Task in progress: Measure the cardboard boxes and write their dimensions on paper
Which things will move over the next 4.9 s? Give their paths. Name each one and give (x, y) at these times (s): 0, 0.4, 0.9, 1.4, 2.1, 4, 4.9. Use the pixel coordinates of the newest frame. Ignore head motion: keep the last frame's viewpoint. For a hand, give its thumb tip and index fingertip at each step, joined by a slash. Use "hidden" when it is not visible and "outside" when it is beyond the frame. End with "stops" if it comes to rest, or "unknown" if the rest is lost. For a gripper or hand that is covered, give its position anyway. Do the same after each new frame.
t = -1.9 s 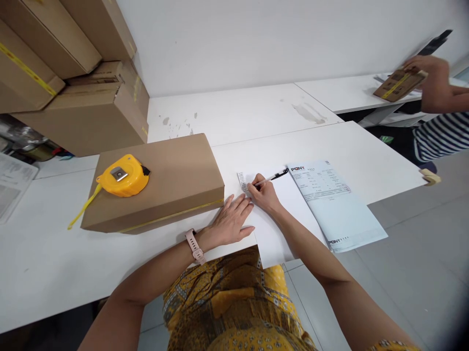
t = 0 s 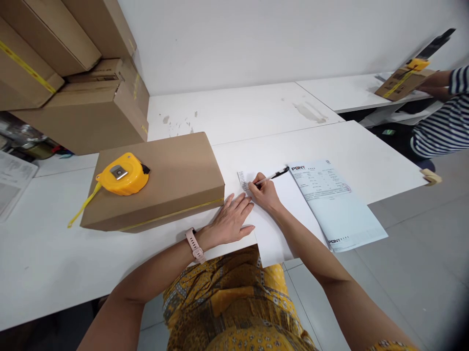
yellow tape measure: (123, 175) (123, 175) (123, 175) (123, 175) (135, 174) (74, 185) (76, 185)
black and clear pen: (270, 178) (269, 178) (269, 178) (275, 183) (256, 201) stops
right hand: (249, 185)/(256, 187) (250, 184)/(256, 187) (251, 184)/(256, 187) (254, 178)/(255, 180) (266, 171)/(262, 161) (198, 149)/(214, 163) (196, 151)/(212, 167)

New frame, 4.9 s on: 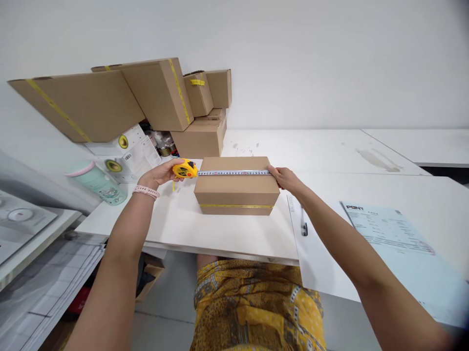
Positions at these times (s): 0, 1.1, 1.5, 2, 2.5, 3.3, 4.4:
yellow tape measure: (185, 171) (242, 222) (251, 231) (247, 231) (189, 219) (239, 248) (243, 249)
brown cardboard box with yellow tape: (237, 185) (237, 185) (237, 185) (237, 185) (237, 184) (244, 174) (244, 172)
left hand: (186, 162)/(192, 165) (246, 210)/(253, 214) (257, 216)/(261, 219) (251, 219)/(258, 220) (194, 216)/(193, 206) (247, 248)/(247, 225) (246, 251)/(250, 233)
right hand: (267, 166)/(274, 180) (241, 147)/(248, 155) (239, 153)/(248, 159) (243, 145)/(248, 154) (286, 180)/(275, 173) (272, 152)/(267, 153) (267, 154)/(252, 147)

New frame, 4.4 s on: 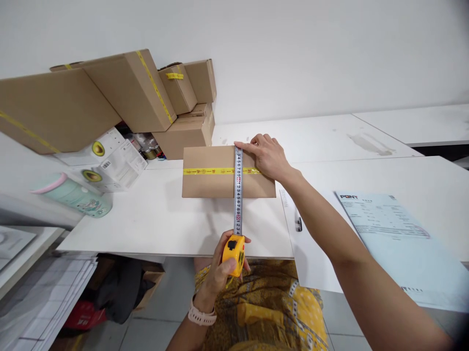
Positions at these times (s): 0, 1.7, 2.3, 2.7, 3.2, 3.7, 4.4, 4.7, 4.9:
yellow tape measure: (234, 254) hidden (205, 180) stops
black and clear pen: (298, 218) (298, 218) (292, 203) (326, 203) (316, 199) (314, 199) stops
brown cardboard box with yellow tape: (229, 173) (225, 183) stops
right hand: (252, 150)/(235, 144) (293, 234)/(288, 231) (303, 199)/(295, 194) (306, 187)/(307, 193) (292, 193)/(293, 198) (290, 197)/(292, 199) (289, 201)/(294, 206) stops

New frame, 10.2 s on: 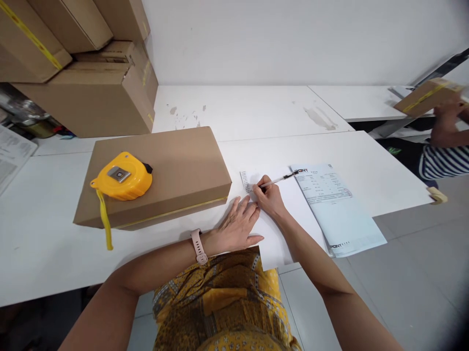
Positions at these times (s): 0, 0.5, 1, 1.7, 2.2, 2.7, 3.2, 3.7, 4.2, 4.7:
yellow tape measure: (123, 177) (123, 177) (123, 177) (135, 174) (142, 168) (138, 168) (161, 184) (69, 172) stops
black and clear pen: (278, 180) (278, 180) (282, 180) (237, 240) stops
right hand: (254, 186)/(259, 190) (254, 186)/(259, 190) (256, 183)/(260, 188) (274, 194)/(257, 182) unknown

